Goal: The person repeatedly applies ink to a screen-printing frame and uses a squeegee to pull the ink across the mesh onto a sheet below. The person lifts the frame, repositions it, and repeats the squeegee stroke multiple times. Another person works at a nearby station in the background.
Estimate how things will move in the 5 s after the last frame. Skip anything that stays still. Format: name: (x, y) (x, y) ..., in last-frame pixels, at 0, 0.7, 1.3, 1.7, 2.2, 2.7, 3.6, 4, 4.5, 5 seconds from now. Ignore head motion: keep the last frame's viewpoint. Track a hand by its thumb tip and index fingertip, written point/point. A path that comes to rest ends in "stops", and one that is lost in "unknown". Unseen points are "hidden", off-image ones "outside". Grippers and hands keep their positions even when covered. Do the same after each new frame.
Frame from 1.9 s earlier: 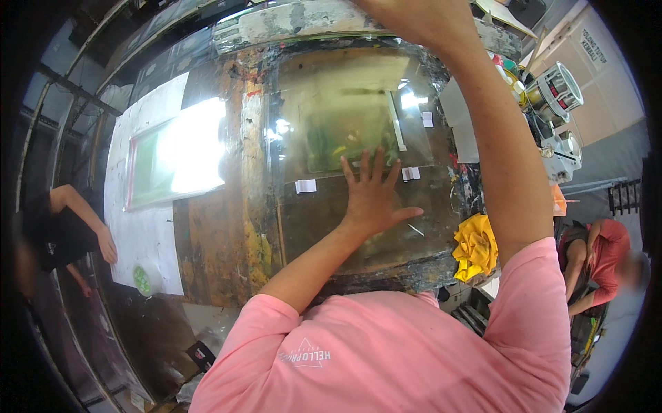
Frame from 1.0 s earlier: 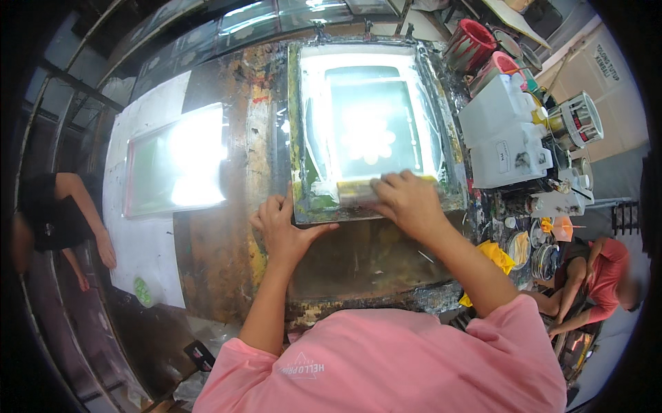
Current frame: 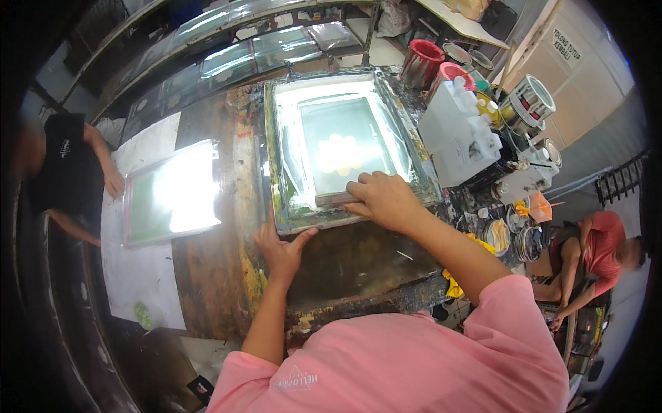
screen-printing frame: (346, 147) (327, 70) (309, 62) (303, 79) (303, 69) (330, 71) (330, 63) (340, 143) (341, 147) (341, 150)
wooden squeegee: (357, 196) (336, 35) (343, 28) (341, 40) (342, 32) (328, 34) (352, 150) (358, 183) (346, 154) (334, 100)
clear plastic sheet: hidden (340, 155) (190, 181) (92, 259) (92, 259) (92, 259) hidden hidden hidden hidden
clear plastic sheet: hidden hidden hidden hidden (186, 185) (326, 161) (339, 168) hidden hidden hidden
left hand: (314, 230)/(271, 204) (326, 223)/(280, 190) (169, 207)/(154, 197) (205, 217)/(194, 207) (217, 192)/(216, 191) (393, 224)/(366, 172) (388, 210)/(362, 163) (320, 220)/(282, 193) (322, 243)/(280, 208) (319, 243)/(270, 205)
right hand: (344, 201)/(356, 185) (315, 37)/(356, 38) (319, 32)/(360, 29) (327, 40)/(368, 39) (318, 37)/(360, 36) (306, 34)/(344, 35) (305, 18)/(355, 27) (349, 193)/(353, 177) (335, 167)/(339, 152) (317, 108)/(327, 99)

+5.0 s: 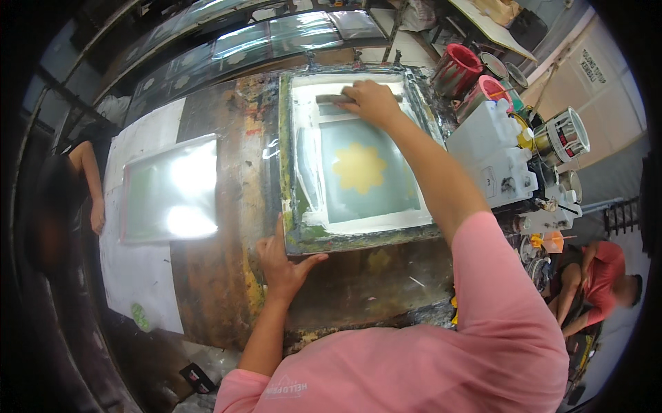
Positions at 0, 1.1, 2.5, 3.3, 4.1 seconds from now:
screen-printing frame: (362, 160) (345, 85) (324, 71) (329, 76) (340, 55)
wooden squeegee: (357, 99) (386, 40) (391, 25) (390, 37) (390, 18)
clear plastic sheet: hidden (355, 171) (184, 233) (200, 257) (200, 257)
clear plastic sheet: hidden hidden hidden (164, 200) (208, 185)
left hand: (328, 259)/(278, 214) (333, 241)/(282, 204) (202, 226)/(188, 211) (192, 198)/(186, 176) (277, 190)/(264, 179)
right hand: (338, 107)/(349, 98) (350, 47)/(398, 39) (376, 30)/(413, 15) (372, 39)/(411, 27) (362, 24)/(401, 5)

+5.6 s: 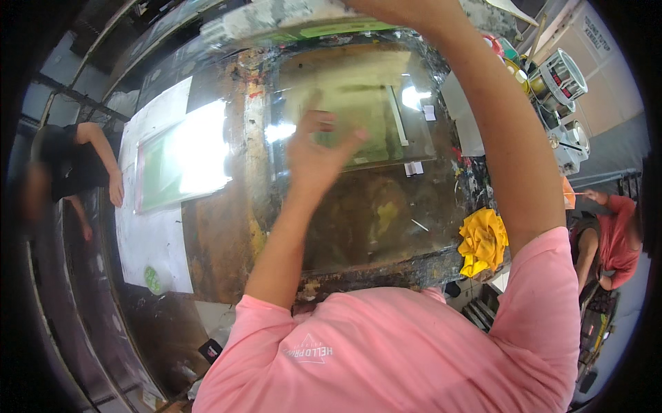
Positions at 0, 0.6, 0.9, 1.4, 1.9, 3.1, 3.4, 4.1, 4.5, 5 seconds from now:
screen-printing frame: (331, 19) (335, 51) (339, 42) (356, 99) (358, 107) (356, 90) (327, 38) (301, 16) (310, 33) (312, 14)
wooden squeegee: hidden (354, 15) (350, 7) (375, 136) (370, 128) (375, 86) (354, 3) outside outside outside
clear plastic sheet: (346, 124) (347, 121) (346, 121) hidden hidden (352, 151) (351, 119) (172, 157) (68, 225) (68, 225)
left hand: (362, 134)/(313, 98) (413, 197)/(386, 146) (411, 196)/(389, 145) (330, 179)/(290, 146) (333, 204)/(294, 171) (307, 136)/(261, 115) (325, 182)/(276, 150) (166, 177)/(152, 167) (207, 181)/(196, 166) (211, 159)/(212, 153)
right hand: outside (312, 16)/outside (315, 8)/outside (363, 144)/(366, 122) (356, 143)/(364, 129) (356, 97)/(380, 80) (322, 7)/outside outside outside outside

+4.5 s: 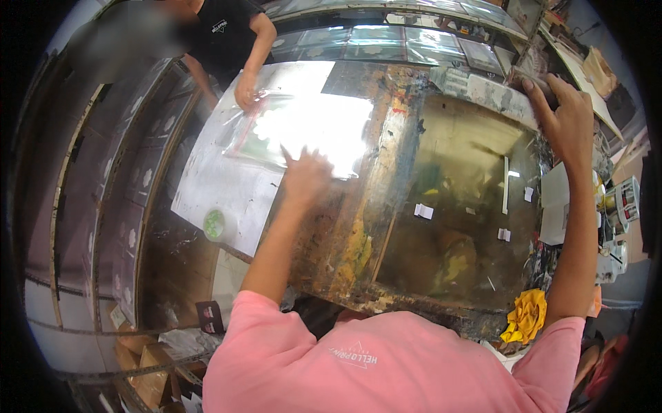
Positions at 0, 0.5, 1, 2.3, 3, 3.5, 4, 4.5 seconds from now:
screen-printing frame: (494, 95) (502, 81) (505, 80) (519, 98) (493, 167) (479, 168) (480, 168) (499, 164)
wooden squeegee: (538, 88) (536, 68) (537, 68) hidden (493, 200) (482, 161) (483, 131) (496, 198)
clear plastic sheet: hidden (313, 133) (333, 130) (512, 175) hidden hidden hidden hidden
left hand: (317, 163)/(312, 143) (334, 145)/(332, 140) (347, 132)/(349, 126) (503, 260)/(498, 211) (445, 214)/(411, 166) (421, 238)/(402, 201) (428, 236)/(403, 185) (446, 206)/(415, 165)
right hand: (530, 77)/(549, 87) (527, 67)/(542, 70) (522, 64)/(537, 60) (523, 48)/(541, 69) (484, 196)/(494, 184) (466, 164)/(473, 156) (468, 133)/(475, 128) (486, 199)/(498, 188)

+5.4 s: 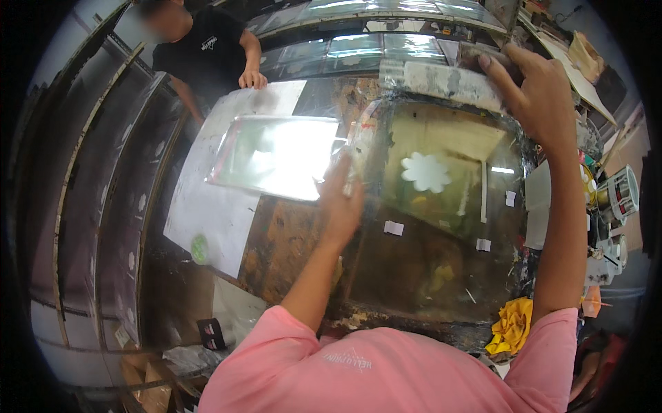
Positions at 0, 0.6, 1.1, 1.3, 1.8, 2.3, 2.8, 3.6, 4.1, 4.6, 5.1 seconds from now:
screen-printing frame: (455, 85) (454, 91) (467, 93) (476, 97) (472, 85) (477, 88) (473, 105) (454, 175) (456, 170) (458, 170) (481, 130)
wooden squeegee: (496, 64) (498, 71) (491, 66) (493, 67) (486, 53) (493, 58) (496, 77) (456, 207) (457, 112) (455, 217) (496, 117)
clear plastic sheet: (422, 172) (242, 131) (242, 131) (242, 131) (242, 131) hidden hidden hidden hidden hidden hidden
clear plastic sheet: hidden hidden (429, 165) (447, 175) (446, 181) (443, 180) (455, 189) hidden hidden hidden (447, 186)
left hand: (360, 178)/(348, 157) (316, 196)/(311, 170) (466, 256)/(461, 204) (489, 264)/(479, 211) (491, 270)/(483, 221) (488, 270)/(480, 227) (420, 165)/(386, 131) (404, 253)/(378, 205) (410, 253)/(376, 198) (409, 241)/(377, 195) (414, 208)/(376, 161)
right hand: (486, 58)/(510, 62) (484, 68)/(512, 72) (472, 62)/(506, 77) (473, 61)/(504, 76) (472, 44)/(503, 67) (472, 48)/(500, 60) (473, 73)/(503, 80) (443, 220)/(448, 203) (446, 116)/(453, 111) (443, 224)/(458, 214) (472, 115)/(496, 119)

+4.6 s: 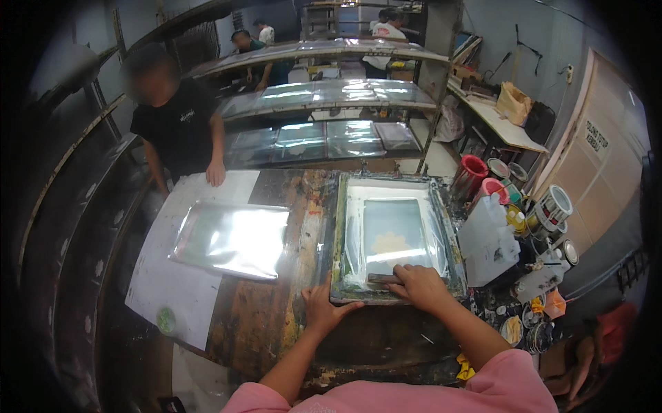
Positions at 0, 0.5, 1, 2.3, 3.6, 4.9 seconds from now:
screen-printing frame: (395, 240) (406, 204) (407, 175) (407, 195) (396, 177) (394, 245)
wooden squeegee: (398, 279) (417, 191) (422, 154) (412, 173) hidden (396, 291)
clear plastic sheet: hidden (387, 255) (371, 237) hidden hidden hidden
clear plastic sheet: hidden hidden hidden (241, 238) (387, 254) hidden
left hand: (361, 306)/(327, 271) (360, 276)/(324, 242) (354, 245)/(335, 226) (244, 255)/(242, 240) (429, 316)/(407, 276) (355, 312)/(328, 277)
right hand: (389, 286)/(401, 276) (398, 194)/(418, 192) (397, 149)/(421, 155) (381, 171)/(411, 172) (391, 138)/(421, 147) (390, 301)/(398, 292)

